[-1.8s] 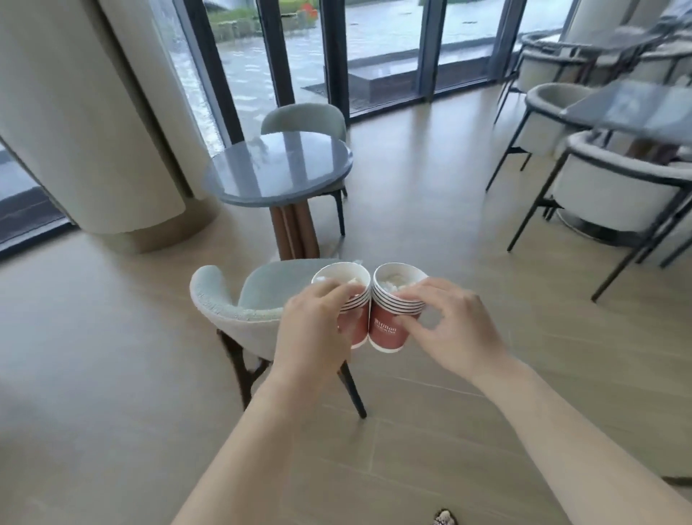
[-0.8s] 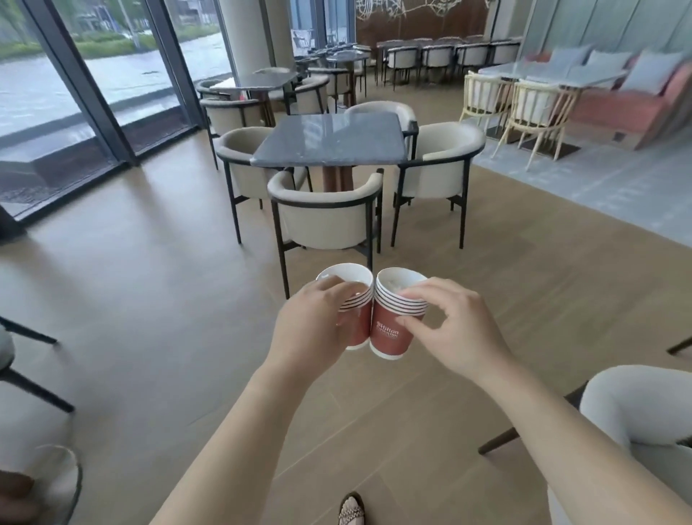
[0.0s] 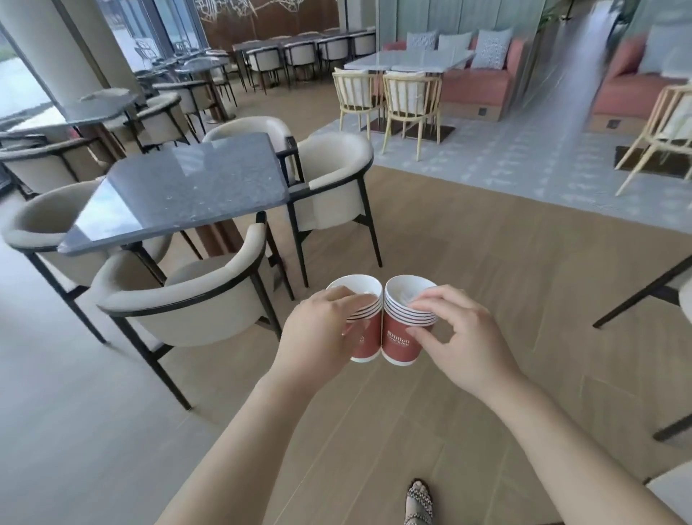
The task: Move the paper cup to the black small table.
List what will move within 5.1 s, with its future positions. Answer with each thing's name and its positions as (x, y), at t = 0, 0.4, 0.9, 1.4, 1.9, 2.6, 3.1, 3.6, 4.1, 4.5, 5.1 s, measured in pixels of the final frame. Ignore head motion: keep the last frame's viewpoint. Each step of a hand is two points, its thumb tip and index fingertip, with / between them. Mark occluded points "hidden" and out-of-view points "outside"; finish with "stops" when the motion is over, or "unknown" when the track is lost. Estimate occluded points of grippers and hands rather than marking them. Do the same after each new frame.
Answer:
stack of red paper cups: (358, 315) (426, 216) (424, 155) (444, 113) (447, 89) (392, 75) (366, 64) (341, 62) (323, 54) (314, 50) (290, 52)
stack of red paper cups: (407, 318) (462, 218) (448, 157) (464, 115) (462, 90) (403, 75) (374, 65) (349, 62) (332, 55) (320, 50) (297, 52)
left hand: (363, 323)/(376, 302) (429, 216)/(438, 204) (425, 158)/(430, 150) (444, 117)/(448, 111) (448, 91)/(449, 88) (393, 77)/(393, 75) (367, 65)/(367, 64) (341, 62)/(341, 61) (323, 54)/(323, 53) (314, 51)/(315, 50) (291, 52)/(291, 51)
right hand: (411, 332)/(406, 309) (465, 227)/(463, 213) (451, 162)/(448, 153) (466, 120)/(466, 112) (464, 93)/(463, 88) (405, 77)/(404, 73) (376, 67)/(374, 63) (351, 63)/(348, 60) (333, 56)/(331, 53) (322, 52)/(320, 49) (298, 53)/(296, 51)

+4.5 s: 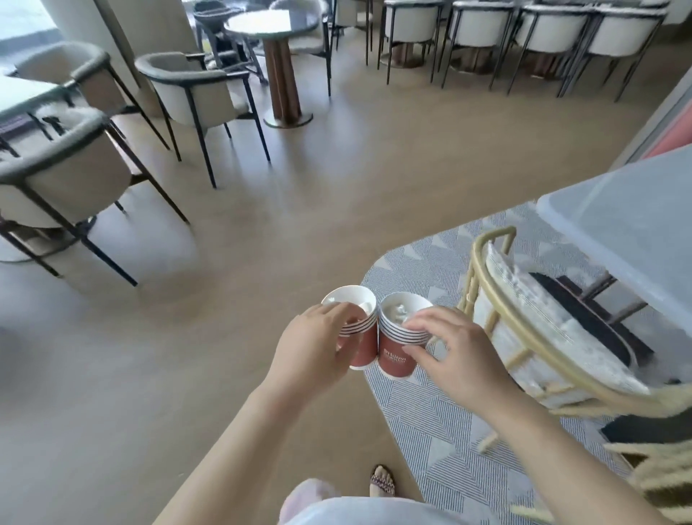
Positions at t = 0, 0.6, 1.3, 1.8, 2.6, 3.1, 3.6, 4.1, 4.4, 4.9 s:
stack of red paper cups: (354, 325) (324, 156) (391, 72) (410, 45) (470, 14) (490, 12) outside outside outside outside
stack of red paper cups: (402, 333) (354, 160) (409, 81) (425, 49) (480, 20) (499, 17) (519, 2) outside outside outside
left hand: (355, 333)/(362, 321) (324, 159)/(328, 154) (392, 73)/(396, 72) (410, 47)/(414, 44) (470, 14)/(473, 14) (490, 13)/(493, 13) outside outside outside outside
right hand: (406, 349)/(402, 326) (358, 169)/(355, 157) (410, 87)/(410, 79) (426, 54)/(426, 47) (480, 24)/(482, 19) (500, 20)/(501, 16) (520, 4)/(522, 0) outside outside outside

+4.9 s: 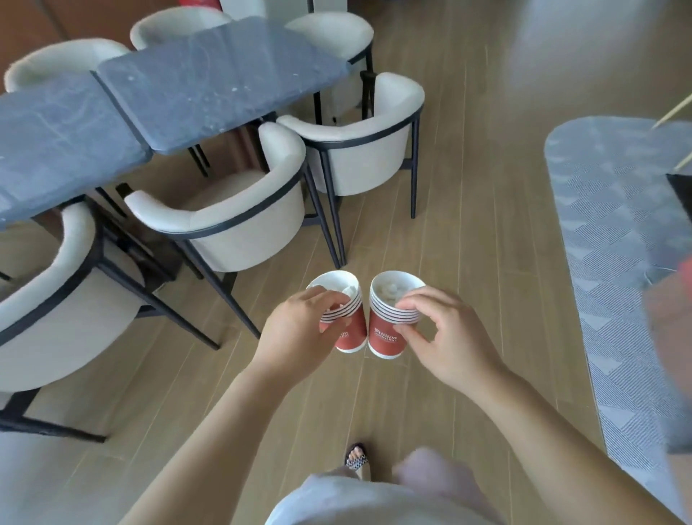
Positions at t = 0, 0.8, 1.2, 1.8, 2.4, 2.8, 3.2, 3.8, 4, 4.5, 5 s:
stack of red paper cups: (341, 310) (433, 94) (440, 45) (474, 15) outside outside outside outside outside outside outside
stack of red paper cups: (393, 313) (461, 97) (462, 49) (492, 17) outside outside outside outside outside outside outside
left hand: (345, 318)/(348, 300) (436, 102)/(440, 94) (442, 47)/(445, 44) (476, 17)/(479, 14) outside outside outside outside outside outside outside
right hand: (399, 326)/(397, 308) (466, 106)/(465, 95) (466, 57)/(466, 46) (495, 22)/(495, 14) outside outside outside outside outside outside outside

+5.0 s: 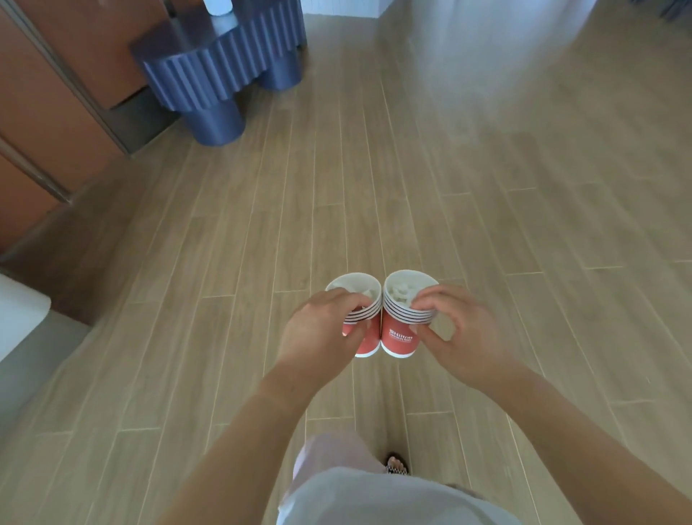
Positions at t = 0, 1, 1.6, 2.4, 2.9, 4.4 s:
stack of red paper cups: (358, 312) (297, 64) (275, 11) outside outside (165, 10)
stack of red paper cups: (407, 312) (320, 64) (292, 11) outside outside (173, 3)
left hand: (361, 322)/(368, 304) (298, 71)/(302, 65) (278, 14)/(280, 12) outside outside (169, 10)/(168, 12)
right hand: (419, 327)/(413, 308) (327, 72)/(322, 60) (298, 18)/(294, 9) outside outside (180, 6)/(178, 3)

